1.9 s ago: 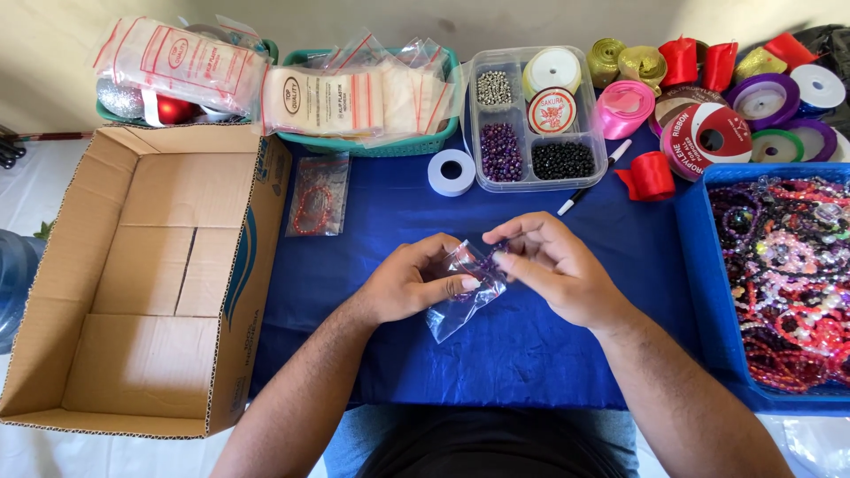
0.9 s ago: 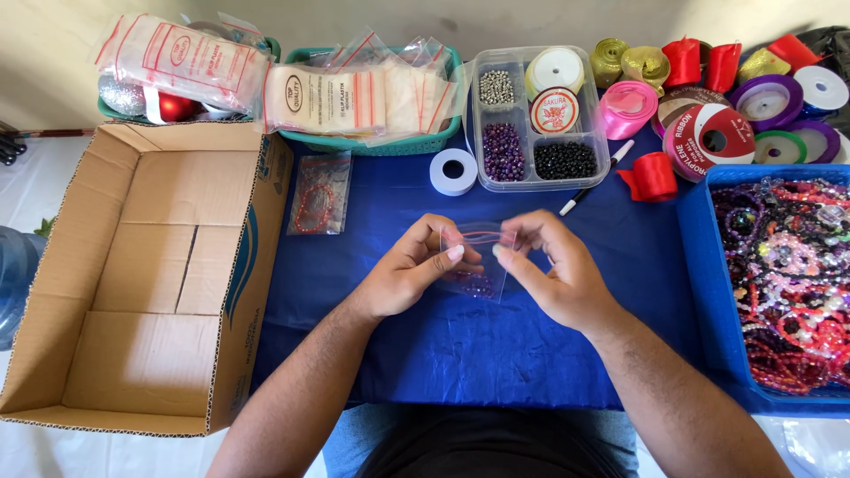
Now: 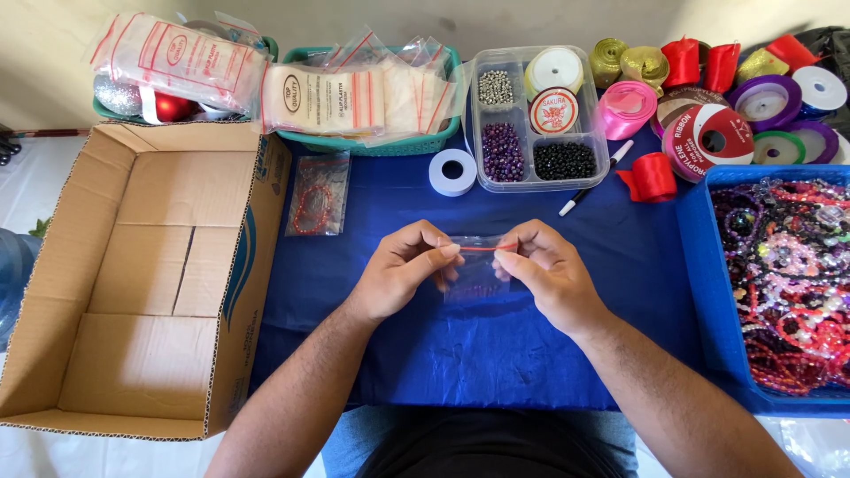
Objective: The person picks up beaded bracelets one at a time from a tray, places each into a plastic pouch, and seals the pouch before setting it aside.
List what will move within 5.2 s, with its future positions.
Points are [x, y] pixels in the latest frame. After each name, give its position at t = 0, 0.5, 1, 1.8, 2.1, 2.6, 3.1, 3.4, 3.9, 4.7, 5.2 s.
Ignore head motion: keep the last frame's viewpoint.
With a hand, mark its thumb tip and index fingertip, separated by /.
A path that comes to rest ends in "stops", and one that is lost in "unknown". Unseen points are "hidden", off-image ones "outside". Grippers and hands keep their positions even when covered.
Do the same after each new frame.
clear zip pouch: [477, 270] [472, 280] [483, 284] [478, 285] [476, 282] [472, 274] [377, 214] [326, 207] [318, 200] stops
dark purple bead bracelet: [473, 289] [468, 307] [483, 307] [481, 309] [476, 309] [466, 303] [378, 247] [329, 233] [323, 231] [312, 226] [312, 226]
left hand: [448, 250]/[448, 254] [458, 255]/[456, 260] [463, 260]/[466, 266] [459, 256]/[459, 260] [450, 253]/[448, 256] [445, 244]/[449, 245] [477, 292]/[462, 246] [479, 292]/[484, 245] [486, 289]/[485, 240] [467, 289]/[472, 240] [475, 290]/[475, 242]
right hand: [507, 253]/[505, 253] [496, 256]/[495, 261] [486, 260]/[482, 263] [483, 258]/[478, 260] [497, 254]/[490, 258] [484, 288]/[486, 243] [390, 224]/[399, 189] [333, 212]/[344, 187] [320, 249]/[317, 212] [436, 273]/[437, 221] [800, 272]/[804, 248]

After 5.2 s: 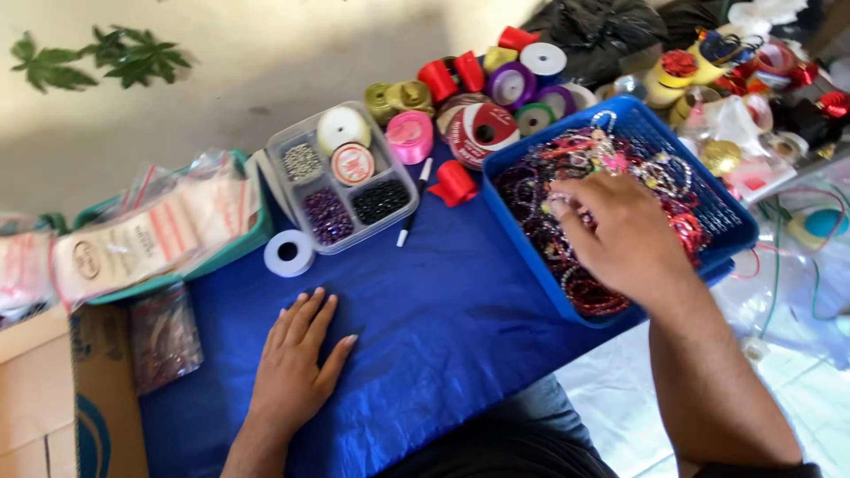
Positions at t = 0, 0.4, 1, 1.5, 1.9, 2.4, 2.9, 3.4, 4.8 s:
pink bead bracelet with yellow charm: hidden [561, 207] [447, 250] [348, 325] [345, 325] [334, 326] [331, 331] [338, 348] [350, 338]
left hand: [349, 341]/[330, 297] [347, 339]/[328, 296] [353, 338]/[334, 299] [342, 344]/[344, 339] [335, 334]/[326, 324] [329, 325]/[323, 309] [320, 327]/[318, 319] [337, 357]/[315, 358] [139, 175]/[151, 181]
right hand: [558, 210]/[556, 189] [570, 205]/[577, 193] [468, 231]/[472, 211] [350, 304]/[350, 299] [353, 313]/[346, 313] [341, 335]/[325, 319] [337, 336]/[326, 320] [351, 341]/[349, 331] [348, 339]/[348, 326]

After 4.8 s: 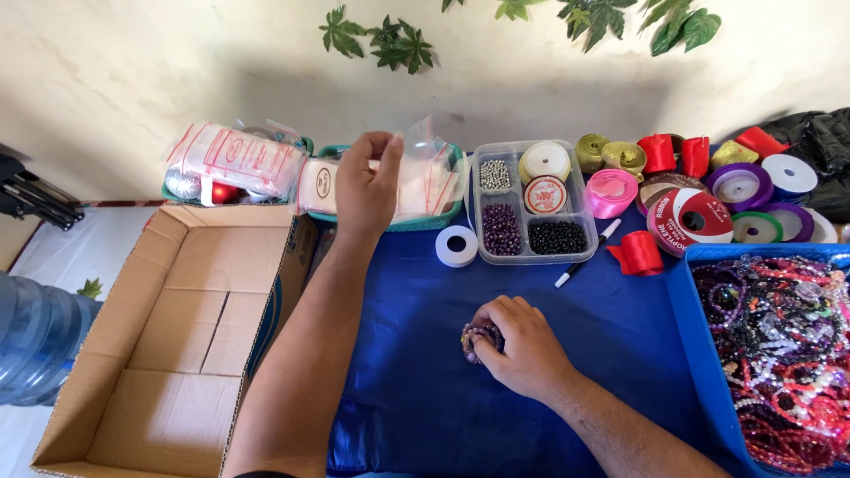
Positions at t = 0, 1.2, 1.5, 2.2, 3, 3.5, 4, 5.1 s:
pink bead bracelet with yellow charm: [478, 340] [475, 343] [475, 343] [475, 343] [496, 300] [482, 313] [473, 345] [482, 341]
clear zip pouch: [418, 143] [444, 316] [458, 340] [445, 321] [456, 312] [471, 342] [473, 341] [481, 324]
left hand: [397, 139]/[397, 146] [412, 268]/[425, 278] [457, 326]/[446, 264] [465, 331]/[454, 297] [466, 333]/[460, 288] [480, 347]/[475, 305] [478, 335]/[484, 318] [457, 290]/[465, 294]
right hand: [477, 339]/[481, 329] [471, 335]/[472, 330] [475, 331]/[476, 332] [483, 339]/[486, 315] [511, 297]/[511, 286] [496, 311]/[490, 295] [491, 320]/[487, 309] [499, 299]/[496, 304]

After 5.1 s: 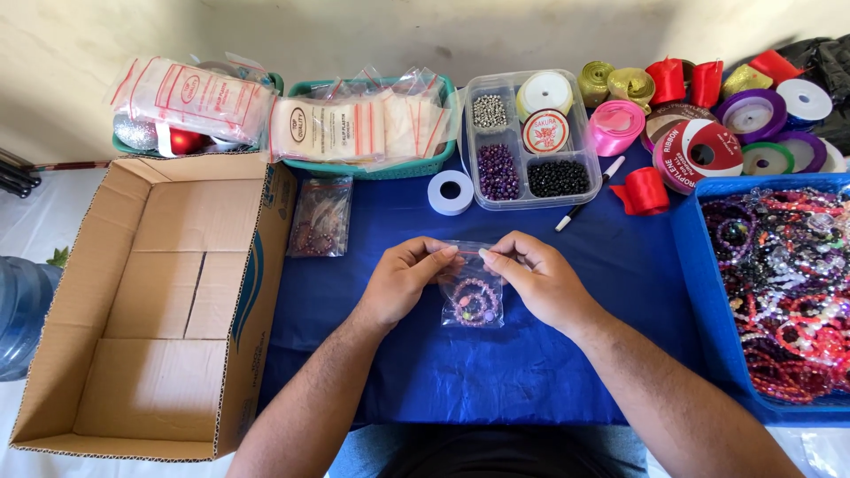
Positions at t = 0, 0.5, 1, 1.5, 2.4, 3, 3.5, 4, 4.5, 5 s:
pink bead bracelet with yellow charm: [474, 301] [480, 313] [485, 314] [482, 315] [467, 293] [409, 276] [328, 238] [318, 239] stops
clear zip pouch: [473, 284] [478, 296] [483, 300] [480, 299] [470, 276] [406, 248] [323, 222] stops
left hand: [446, 250]/[455, 254] [453, 261]/[465, 266] [458, 265]/[475, 264] [454, 262]/[467, 266] [431, 245]/[447, 250] [460, 283]/[453, 268] [487, 302]/[491, 259] [491, 304]/[491, 257] [487, 303]/[489, 256] [478, 299]/[477, 255]
right hand: [490, 258]/[487, 263] [484, 270]/[483, 267] [479, 273]/[478, 273] [477, 271]/[480, 273] [482, 286]/[480, 257] [428, 269]/[419, 253] [328, 236]/[336, 223] [318, 257]/[307, 215] [326, 260]/[323, 207] [623, 298]/[629, 256]

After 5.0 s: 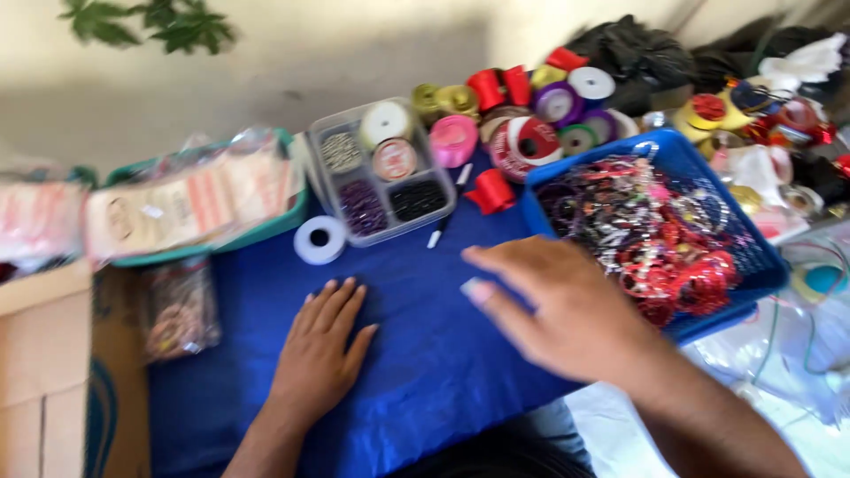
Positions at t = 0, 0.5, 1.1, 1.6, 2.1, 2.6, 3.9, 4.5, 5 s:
purple bead bracelet: hidden hidden [508, 249] [357, 292] [366, 297] [345, 296] [366, 308] [369, 324] [368, 329]
left hand: [372, 333]/[359, 290] [370, 333]/[359, 292] [370, 330]/[361, 298] [345, 312]/[333, 299] [345, 316]/[349, 301] [344, 312]/[332, 301] [357, 315]/[348, 307] [332, 287]/[323, 278] [309, 218]/[292, 197]
right hand: [473, 302]/[471, 261] [577, 254]/[567, 237] [539, 235]/[544, 216] [382, 282]/[377, 269] [374, 278]/[382, 266] [359, 321]/[351, 291] [373, 307]/[369, 296] [380, 323]/[373, 312] [378, 329]/[374, 317]

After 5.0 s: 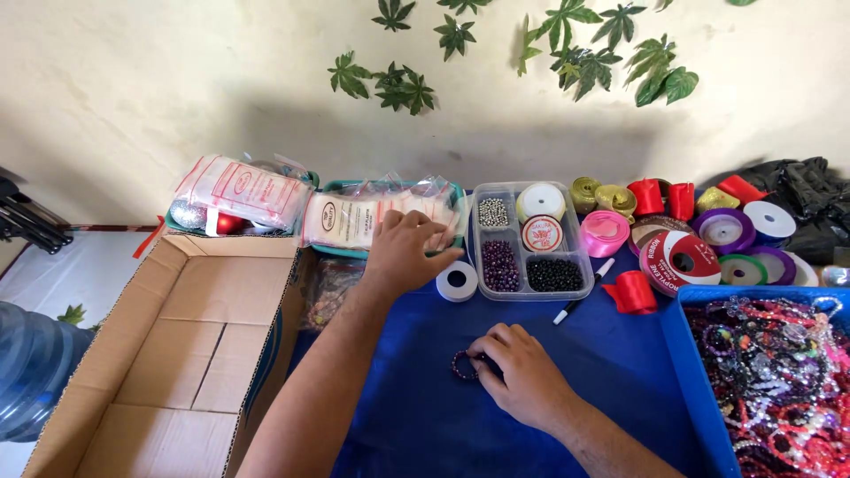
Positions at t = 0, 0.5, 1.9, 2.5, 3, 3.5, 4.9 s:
purple bead bracelet: [467, 364] [464, 361] [487, 327] [485, 331] [484, 334] [487, 333] hidden
clear zip pouch: hidden [430, 209] [450, 347] [461, 354] [462, 351] [466, 362] [459, 369]
left hand: [450, 250]/[441, 229] [421, 219]/[423, 211] [453, 326]/[464, 307] [465, 345]/[473, 302] [466, 341]/[467, 300] [471, 353]/[478, 307] [463, 338]/[470, 310]
right hand: [477, 368]/[476, 355] [472, 365]/[472, 353] [498, 321]/[496, 319] [493, 327]/[491, 322] [490, 333]/[493, 331] [494, 328]/[497, 327] [481, 345]/[491, 342]

